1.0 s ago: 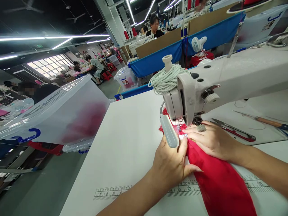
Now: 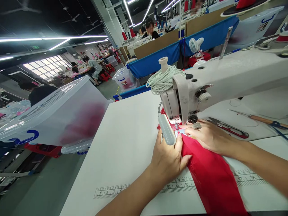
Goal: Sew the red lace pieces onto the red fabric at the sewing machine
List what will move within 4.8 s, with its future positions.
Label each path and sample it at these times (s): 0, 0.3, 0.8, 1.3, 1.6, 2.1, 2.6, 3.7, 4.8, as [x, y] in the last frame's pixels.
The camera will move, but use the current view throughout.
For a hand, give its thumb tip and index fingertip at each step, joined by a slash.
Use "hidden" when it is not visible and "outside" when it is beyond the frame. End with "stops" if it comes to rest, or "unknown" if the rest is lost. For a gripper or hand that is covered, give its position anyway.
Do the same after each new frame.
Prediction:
red lace and mesh fabric piece: [210, 172] [211, 177] [205, 181] [200, 171] [194, 172] [223, 195] [211, 176] [209, 184] [197, 175]
left hand: [192, 155]/[181, 135] [177, 152]/[182, 135] [197, 176]/[185, 179] [174, 174]/[177, 180] outside/[212, 193] [203, 184]/[215, 181] outside [190, 157]/[184, 155] [167, 146]/[168, 155]
right hand: [191, 132]/[186, 137] [200, 125]/[194, 131] [207, 159]/[216, 164] [205, 153]/[211, 145] [192, 170]/[196, 151] [211, 155]/[209, 171] [211, 151]/[211, 150] [205, 157]/[202, 147] [193, 153]/[184, 155]

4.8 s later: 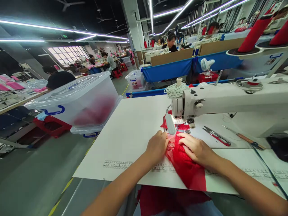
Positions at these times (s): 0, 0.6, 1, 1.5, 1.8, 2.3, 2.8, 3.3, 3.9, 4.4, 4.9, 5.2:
red lace and mesh fabric piece: [185, 161] [191, 161] [190, 161] [191, 159] [191, 160] [189, 160] [189, 160] [191, 160] stops
left hand: [167, 138]/[167, 144] [177, 141]/[177, 140] [177, 141]/[178, 135] [177, 141]/[179, 134] [177, 141]/[179, 133] [174, 140]/[179, 133] [170, 139]/[179, 133] [185, 149]/[180, 140] [173, 137]/[175, 144] [188, 155]/[181, 138] stops
right hand: [186, 146]/[179, 147] [192, 141]/[186, 146] [191, 140]/[184, 143] [190, 139]/[183, 140] [191, 138]/[186, 142] [190, 139]/[185, 143] [189, 139]/[184, 143] [192, 142]/[180, 138] [192, 143]/[180, 137] [193, 143]/[181, 139] [191, 141]/[182, 139] [191, 139]/[182, 138]

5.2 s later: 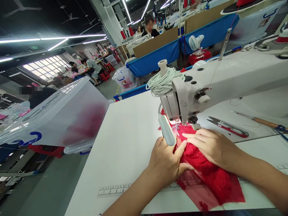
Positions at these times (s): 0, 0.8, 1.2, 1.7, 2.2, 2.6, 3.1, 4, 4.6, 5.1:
red lace and mesh fabric piece: [205, 169] [203, 166] [204, 166] [203, 164] [201, 161] [203, 163] [203, 162] [201, 159] [198, 158] [198, 158]
left hand: [198, 173]/[186, 141] [199, 173]/[185, 138] [198, 172]/[183, 141] [195, 165]/[184, 139] [194, 164]/[183, 136] [197, 170]/[183, 143] [198, 171]/[183, 141] [197, 169]/[186, 141] [198, 168]/[183, 139] [198, 165]/[184, 138]
right hand: [198, 142]/[186, 141] [200, 139]/[185, 139] [200, 140]/[188, 142] [200, 138]/[190, 141] [198, 138]/[185, 136] [202, 140]/[187, 142] [204, 139]/[186, 139] [204, 141]/[185, 143] [202, 141]/[187, 144] [200, 140]/[187, 142]

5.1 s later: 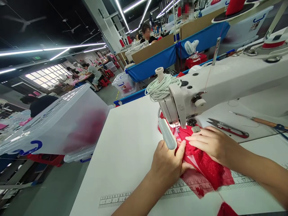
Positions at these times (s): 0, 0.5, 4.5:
red lace and mesh fabric piece: [200, 161] [200, 158] [196, 154]
left hand: [200, 168]/[185, 141] [198, 166]/[183, 139] [178, 145]/[183, 150]
right hand: [202, 142]/[188, 145] [205, 142]/[188, 143] [203, 140]/[203, 149]

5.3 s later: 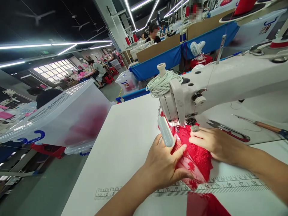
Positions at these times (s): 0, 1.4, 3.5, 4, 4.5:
red lace and mesh fabric piece: [193, 154] [197, 149] [196, 156] stops
left hand: [199, 180]/[184, 148] [197, 179]/[183, 149] [196, 182]/[187, 146] [195, 177]/[185, 144] [193, 171]/[184, 142]
right hand: [203, 141]/[195, 147] [203, 127]/[198, 126] unknown

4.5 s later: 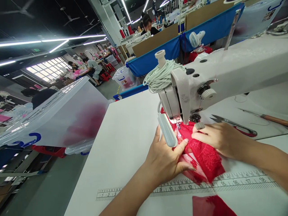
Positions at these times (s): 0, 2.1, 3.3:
red lace and mesh fabric piece: [198, 152] [195, 148] [188, 134]
left hand: [197, 170]/[187, 139] [193, 162]/[181, 135] [176, 132]/[177, 138]
right hand: [202, 134]/[194, 138] [201, 133]/[191, 136] [205, 135]/[201, 137]

